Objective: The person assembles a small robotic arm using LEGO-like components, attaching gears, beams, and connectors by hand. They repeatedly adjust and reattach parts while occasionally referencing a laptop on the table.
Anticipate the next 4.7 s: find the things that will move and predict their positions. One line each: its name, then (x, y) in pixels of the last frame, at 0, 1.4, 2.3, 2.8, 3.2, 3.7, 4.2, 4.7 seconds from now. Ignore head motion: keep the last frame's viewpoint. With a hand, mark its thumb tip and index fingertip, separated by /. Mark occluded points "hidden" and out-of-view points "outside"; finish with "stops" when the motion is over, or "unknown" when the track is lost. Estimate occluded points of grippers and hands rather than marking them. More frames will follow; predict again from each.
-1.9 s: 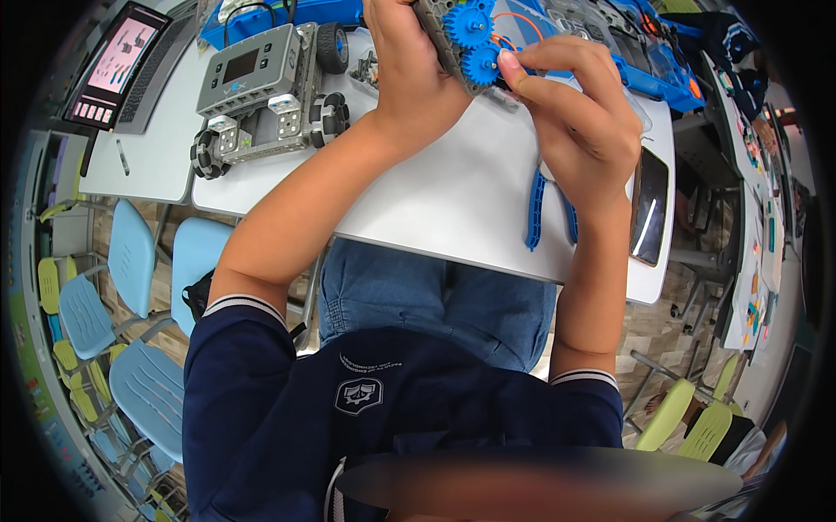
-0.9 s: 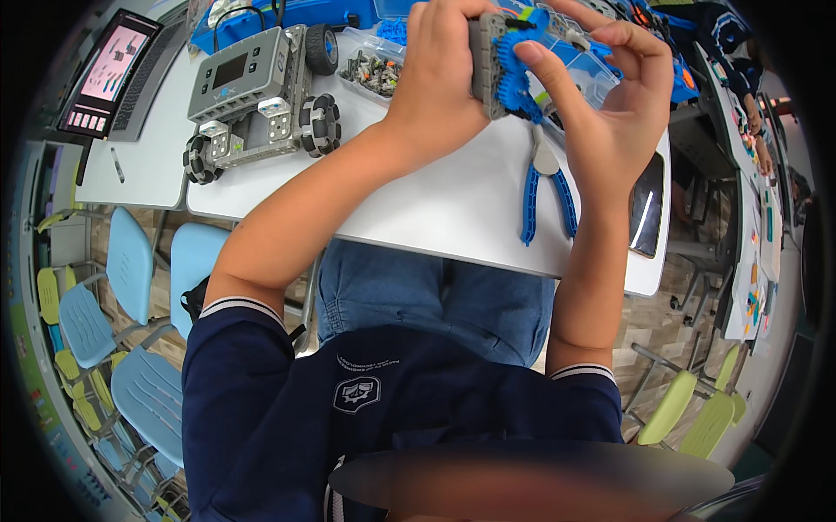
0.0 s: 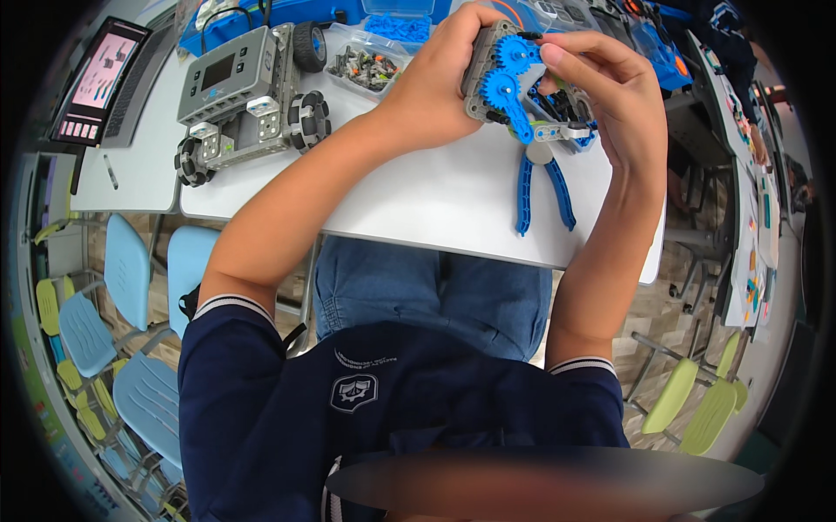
gray claw assembly with blue gears: (512, 78) (485, 11) (517, 15) (573, 20) (568, 25) stops
left hand: (498, 98)/(504, 31) (489, 8)/(513, 24) (510, 33)/outside (467, 63)/outside (166, 62)/(141, 63) (184, 62)/(157, 68) (182, 64)/(155, 70) (179, 63)/(149, 68)
right hand: (546, 56)/(538, 41) (508, 43)/(508, 23) (487, 60)/(526, 13) (511, 42)/(539, 13) (502, 45)/(536, 21) (512, 48)/(543, 20) (508, 52)/(541, 26) (503, 54)/(538, 27)

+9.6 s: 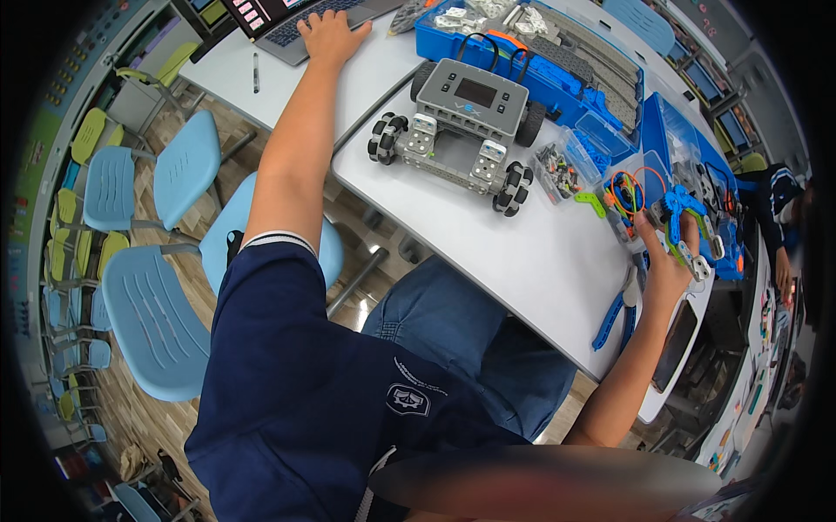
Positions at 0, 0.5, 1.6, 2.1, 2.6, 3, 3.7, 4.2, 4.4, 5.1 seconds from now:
gray claw assembly with blue gears: (682, 214) (681, 214) (680, 214) (680, 215) (679, 213) (682, 213) (653, 249) (600, 286) (593, 282) (594, 267)
left hand: (370, 26)/(340, 14) (367, 23)/(337, 11) (369, 25)/(340, 14) (367, 26)/(341, 18) (369, 28)/(340, 15) outside (555, 298)/(574, 268) (572, 307)/(595, 240) (568, 296)/(590, 239) (572, 294)/(569, 254)
right hand: (640, 215)/(665, 208) (638, 215)/(664, 207) (638, 216)/(665, 207) (638, 216)/(666, 206) (638, 215)/(665, 206) (643, 212)/(667, 204) (607, 266)/(641, 228) (579, 312)/(593, 257) (591, 308)/(586, 265) (677, 271)/(672, 269)

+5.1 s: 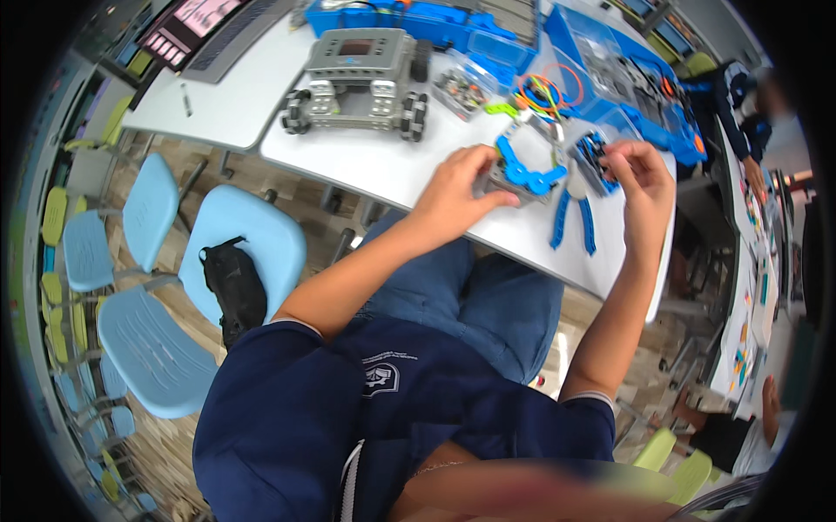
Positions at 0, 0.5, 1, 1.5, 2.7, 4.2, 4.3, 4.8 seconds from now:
right hand: (616, 150)/(611, 151) (593, 145)/(590, 146) (651, 178)/(578, 126) (669, 209)/(586, 150) (674, 244)/(668, 227) (514, 21)/(520, 13) (513, 23)/(519, 14) (531, 31)/(537, 26)

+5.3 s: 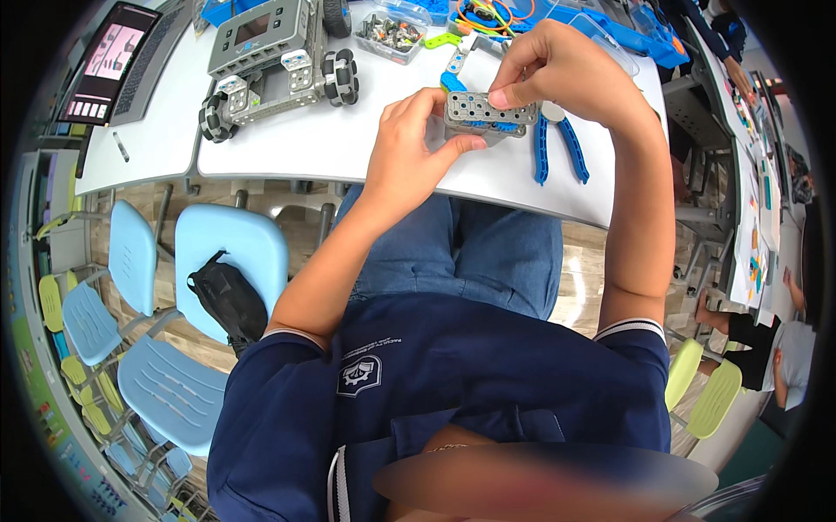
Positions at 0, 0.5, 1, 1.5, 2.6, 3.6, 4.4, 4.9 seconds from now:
gray perforated plate: (491, 108) (490, 111) (490, 111) (492, 108) (544, 86) (494, 106) (493, 114) (493, 115)
left hand: (483, 146)/(449, 108) (482, 146)/(449, 110) (481, 146)/(448, 114) (453, 88)/(469, 99) (460, 140)/(430, 86) (467, 125)/(435, 53) (462, 132)/(428, 62) (466, 136)/(427, 62)
right hand: (498, 102)/(500, 91) (493, 103)/(495, 95) (502, 97)/(503, 89) (502, 98)/(503, 87) (562, 106)/(549, 75) (528, 126)/(534, 80) (531, 125)/(551, 86) (529, 120)/(545, 95)

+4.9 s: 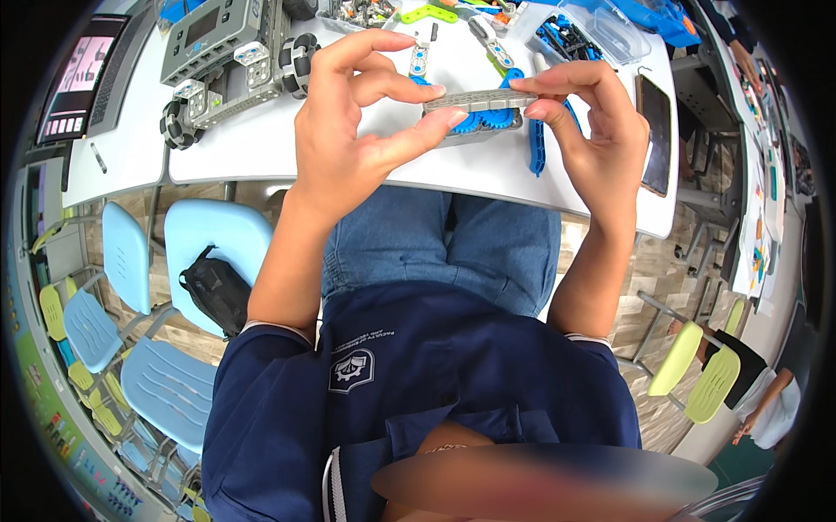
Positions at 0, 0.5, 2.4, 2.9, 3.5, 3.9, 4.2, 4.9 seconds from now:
gray perforated plate: (479, 100) (478, 121) (473, 129) (473, 124) (472, 123) (460, 130) (466, 117) (453, 76)
left hand: (449, 124)/(396, 43) (444, 141)/(389, 50) (438, 147)/(385, 49) (442, 140)/(379, 53) (442, 147)/(412, 71) (260, 314)/(146, 268) (433, 308)/(440, 314) (552, 409)/(577, 393)
right hand: (523, 104)/(542, 76) (518, 145)/(555, 96) (524, 146)/(525, 133) (529, 139)/(528, 136) (529, 136)/(524, 137) (521, 141)/(517, 131) (513, 146)/(520, 110) (460, 111)/(498, 84)

